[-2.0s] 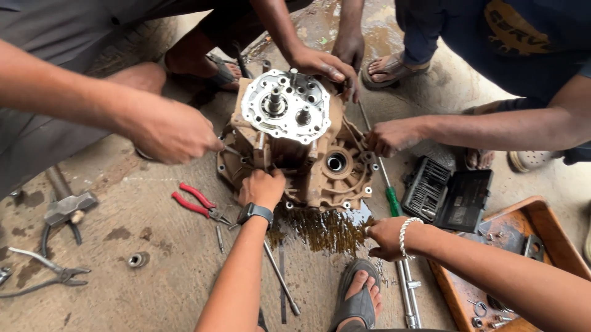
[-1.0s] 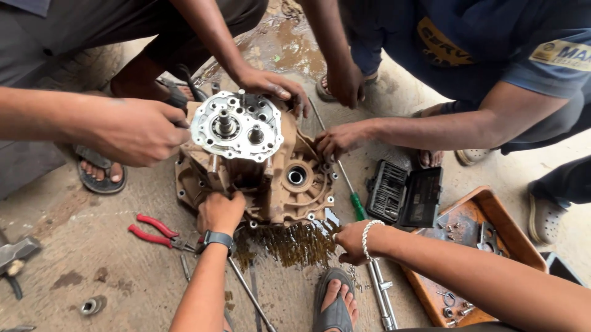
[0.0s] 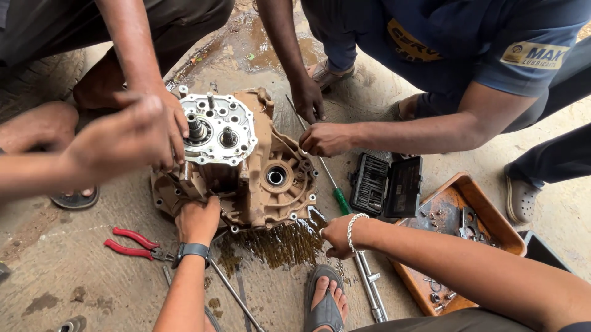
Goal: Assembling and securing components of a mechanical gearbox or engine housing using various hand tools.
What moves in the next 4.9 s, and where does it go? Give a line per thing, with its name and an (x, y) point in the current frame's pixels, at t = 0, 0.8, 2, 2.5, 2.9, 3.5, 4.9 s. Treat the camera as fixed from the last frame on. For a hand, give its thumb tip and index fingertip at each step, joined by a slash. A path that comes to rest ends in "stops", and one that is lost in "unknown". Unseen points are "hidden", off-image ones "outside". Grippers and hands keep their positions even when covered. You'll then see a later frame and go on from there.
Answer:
left hand: (211, 197)/(207, 207) (204, 196)/(203, 211) (199, 204)/(197, 215) (196, 204)/(196, 221) (193, 207)/(192, 224) (209, 201)/(205, 214) (210, 199)/(209, 210)
right hand: (328, 257)/(331, 242) (330, 256)/(331, 241) (401, 285)/(408, 278) (400, 289)/(405, 280) (394, 278)/(409, 278) (334, 206)/(295, 167) (331, 240)/(331, 225)

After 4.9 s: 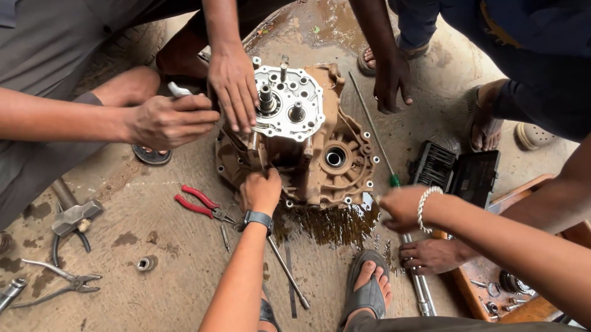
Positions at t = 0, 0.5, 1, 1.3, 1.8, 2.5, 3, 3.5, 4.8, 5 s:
left hand: (271, 169)/(267, 180) (271, 171)/(267, 181) (269, 173)/(263, 181) (268, 171)/(266, 183) (269, 172)/(267, 183) (268, 168)/(271, 185) (345, 179)/(343, 186) (338, 176)/(332, 181) (246, 196)/(257, 206) (252, 198)/(261, 205)
right hand: (387, 224)/(388, 210) (382, 228)/(377, 210) (382, 231)/(376, 215) (381, 232)/(378, 216) (381, 232)/(380, 215) (375, 232)/(374, 219) (359, 198)/(352, 184) (488, 257)/(490, 245) (385, 230)/(381, 217) (381, 240)/(377, 227)

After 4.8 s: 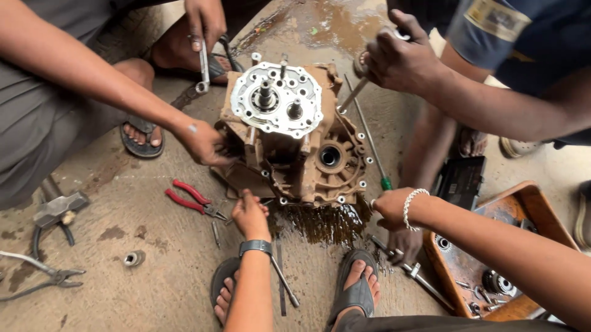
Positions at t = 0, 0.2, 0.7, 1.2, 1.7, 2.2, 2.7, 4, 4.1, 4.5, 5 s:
T-handle socket wrench: (275, 265) (275, 265) (275, 265) (251, 266) (226, 252) (189, 281) (197, 270) (197, 270) (197, 270) (197, 270) hidden
dark hacksaw blade: (281, 277) (281, 277) (281, 277) (281, 277) (281, 277) (281, 277) (278, 251) (184, 249) stops
left hand: (244, 190)/(255, 200) (249, 192)/(259, 200) (264, 223)/(257, 231) (272, 236)/(264, 241) (206, 253)/(213, 255) (195, 251)/(207, 255) (281, 262)/(278, 261) (269, 191)/(264, 188) (256, 191)/(255, 187) (251, 187)/(245, 182) (253, 183)/(249, 171)
right hand: (382, 226)/(377, 213) (377, 236)/(374, 223) (381, 235)/(377, 221) (376, 239)/(373, 225) (377, 238)/(373, 224) (376, 235)/(373, 222) (377, 237)/(374, 223) (349, 140)/(363, 129) (344, 111)/(359, 111) (358, 116)/(367, 140) (354, 120)/(369, 140)

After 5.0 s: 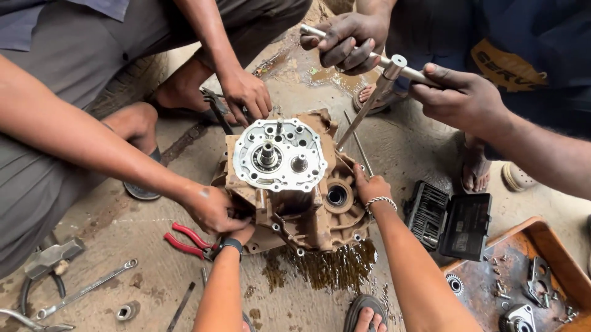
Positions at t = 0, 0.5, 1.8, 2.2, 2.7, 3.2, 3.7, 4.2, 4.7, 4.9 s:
left hand: (252, 223)/(249, 209) (250, 220)/(240, 205) (247, 226)/(244, 211) (248, 227)/(244, 211) (247, 226)/(244, 211) (246, 225)/(243, 206) (246, 227)/(237, 212) (253, 235)/(225, 206) (255, 235)/(220, 208) (262, 234)/(231, 206)
right hand: (356, 165)/(372, 184) (362, 167)/(372, 187) (359, 170)/(371, 190) (360, 171)/(373, 189) (360, 170)/(372, 189) (359, 169)/(371, 188) (360, 167)/(369, 186) (358, 170)/(371, 186) (333, 173)/(340, 182) (261, 211)/(268, 210)

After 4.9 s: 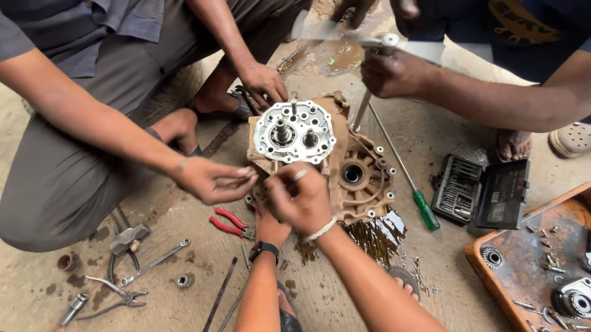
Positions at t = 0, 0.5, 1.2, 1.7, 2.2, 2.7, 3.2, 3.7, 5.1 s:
short steel bolt: (248, 177) (288, 169) (268, 179) hidden hidden hidden hidden hidden hidden
left hand: (289, 214)/(260, 191) (287, 217)/(255, 192) (289, 218)/(258, 195) (273, 215)/(255, 199) (274, 217)/(254, 199) (274, 217)/(255, 197) (274, 211)/(256, 197) (265, 202)/(259, 193) (252, 112)/(270, 120)
right hand: (274, 179)/(281, 178) (294, 168)/(296, 165) (281, 174)/(270, 153) (405, 223)/(405, 217) (541, 287)/(528, 277) (526, 281)/(511, 271) (420, 220)/(419, 210) (327, 115)/(336, 103) (324, 97)/(339, 90)

